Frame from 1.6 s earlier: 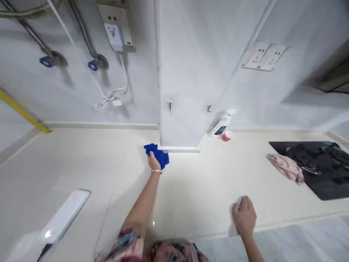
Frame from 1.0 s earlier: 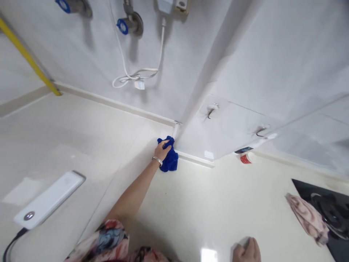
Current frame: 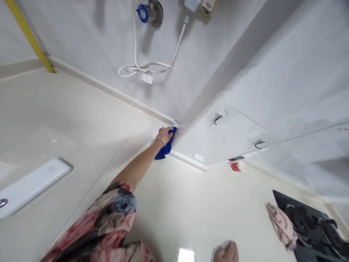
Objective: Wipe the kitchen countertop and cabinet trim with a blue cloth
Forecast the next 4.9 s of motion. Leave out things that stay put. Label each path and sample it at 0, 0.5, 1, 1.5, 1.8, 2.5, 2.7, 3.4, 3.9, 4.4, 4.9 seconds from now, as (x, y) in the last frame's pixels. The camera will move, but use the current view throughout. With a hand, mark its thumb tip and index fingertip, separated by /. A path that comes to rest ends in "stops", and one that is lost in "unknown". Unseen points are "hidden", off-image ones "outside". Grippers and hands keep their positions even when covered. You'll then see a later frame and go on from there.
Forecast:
blue cloth: (166, 143) (161, 159) (163, 153) (164, 145) (158, 155) (174, 168) (180, 171) (198, 178) (172, 167) (171, 169) (175, 171)
left hand: (172, 134)/(172, 130) (165, 147)/(166, 143) (168, 140)/(169, 137) (170, 133)/(169, 130) (161, 146)/(162, 141) (180, 159)/(178, 154) (187, 162)/(185, 159) (206, 170)/(206, 166) (179, 159)/(182, 155) (179, 157)/(176, 156) (184, 159)/(180, 158)

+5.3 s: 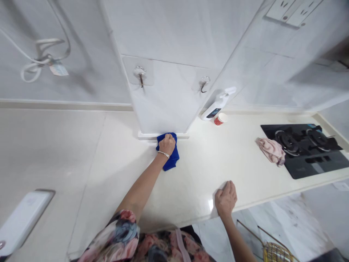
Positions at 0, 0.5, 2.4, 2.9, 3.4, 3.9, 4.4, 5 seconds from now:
blue cloth: (168, 151) (179, 150) (138, 135) (135, 132) (130, 155) (154, 174) (156, 200) (184, 193)
left hand: (173, 139)/(171, 138) (182, 140)/(183, 137) (141, 118)/(144, 117) (140, 118)/(143, 117) (139, 141)/(142, 139) (135, 164)/(152, 161) (143, 180)/(151, 182) (177, 175)/(169, 177)
right hand: (221, 190)/(228, 182) (222, 190)/(228, 181) (223, 192)/(231, 181) (222, 190)/(230, 180) (222, 190)/(228, 181) (204, 187)/(205, 177) (168, 196)/(159, 193) (196, 198)/(192, 194)

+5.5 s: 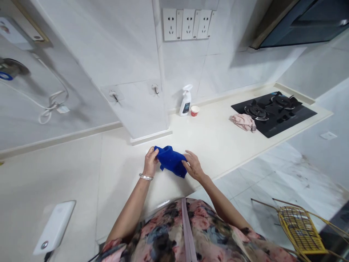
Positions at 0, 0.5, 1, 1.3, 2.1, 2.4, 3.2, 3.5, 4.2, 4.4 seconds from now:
blue cloth: (172, 161) (165, 153) (166, 172) (170, 177) (160, 146) (163, 162) (151, 173) (130, 163) (131, 172) (143, 187)
right hand: (182, 161)/(179, 159) (183, 151)/(178, 149) (183, 168)/(178, 162) (172, 182)/(167, 170) (160, 148)/(157, 141) (163, 164)/(159, 155) (155, 179)/(146, 170) (135, 165)/(127, 159) (134, 175)/(127, 167) (147, 190)/(138, 182)

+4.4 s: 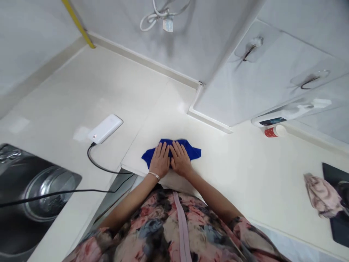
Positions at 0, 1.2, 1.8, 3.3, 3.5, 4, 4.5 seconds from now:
blue cloth: (171, 153) (152, 91) (158, 96) (177, 89) (177, 90) (166, 118) (166, 127)
left hand: (169, 158)/(169, 146) (151, 93)/(150, 85) (156, 98)/(157, 89) (177, 87)/(182, 83) (177, 87)/(182, 84) (163, 120)/(167, 112) (168, 128)/(166, 118)
right hand: (172, 159)/(170, 146) (153, 94)/(151, 85) (160, 99)/(158, 90) (179, 89)/(183, 84) (180, 90)/(184, 85) (167, 123)/(169, 113) (167, 138)/(172, 126)

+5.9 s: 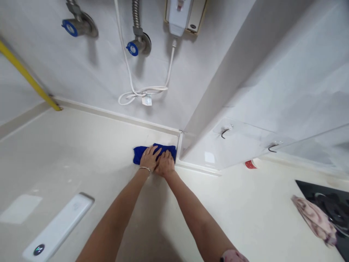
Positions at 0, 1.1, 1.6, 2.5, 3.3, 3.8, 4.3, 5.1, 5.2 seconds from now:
blue cloth: (155, 154) (162, 140) (161, 146) (163, 140) (157, 163) (152, 143) (152, 161) (141, 142) (141, 140)
left hand: (158, 156)/(161, 150) (166, 143)/(171, 139) (167, 151)/(169, 149) (167, 141)/(169, 141) (160, 165)/(163, 161) (157, 143)/(159, 141) (156, 161)/(158, 157) (146, 142)/(147, 136) (145, 139)/(146, 133)
right hand: (157, 166)/(164, 152) (165, 149)/(172, 140) (163, 159)/(170, 150) (166, 150)/(171, 141) (160, 175)/(165, 159) (157, 151)/(161, 139) (155, 172)/(161, 156) (148, 150)/(148, 137) (147, 147)/(148, 134)

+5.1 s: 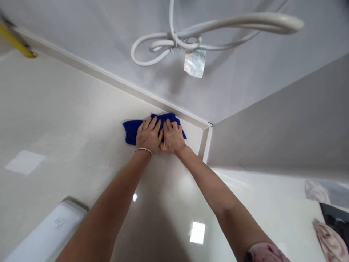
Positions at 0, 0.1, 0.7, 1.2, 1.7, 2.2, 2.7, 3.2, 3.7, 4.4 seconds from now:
blue cloth: (154, 129) (154, 125) (156, 159) (172, 218) (140, 166) (127, 121) (128, 122) (155, 177) (200, 218) (225, 195)
left hand: (161, 130)/(162, 120) (161, 125)/(162, 116) (163, 163)/(164, 148) (174, 222)/(176, 203) (145, 170)/(142, 153) (133, 123)/(128, 110) (135, 124)/(131, 111) (160, 181)/(158, 163) (204, 226)/(205, 205) (232, 204)/(233, 188)
right hand: (162, 140)/(164, 122) (162, 136)/(164, 118) (164, 176)/(168, 153) (177, 236)/(178, 213) (147, 182)/(148, 158) (134, 133)/(135, 115) (136, 136)/(138, 116) (160, 196)/(163, 171) (201, 238)/(208, 215) (223, 206)/(233, 190)

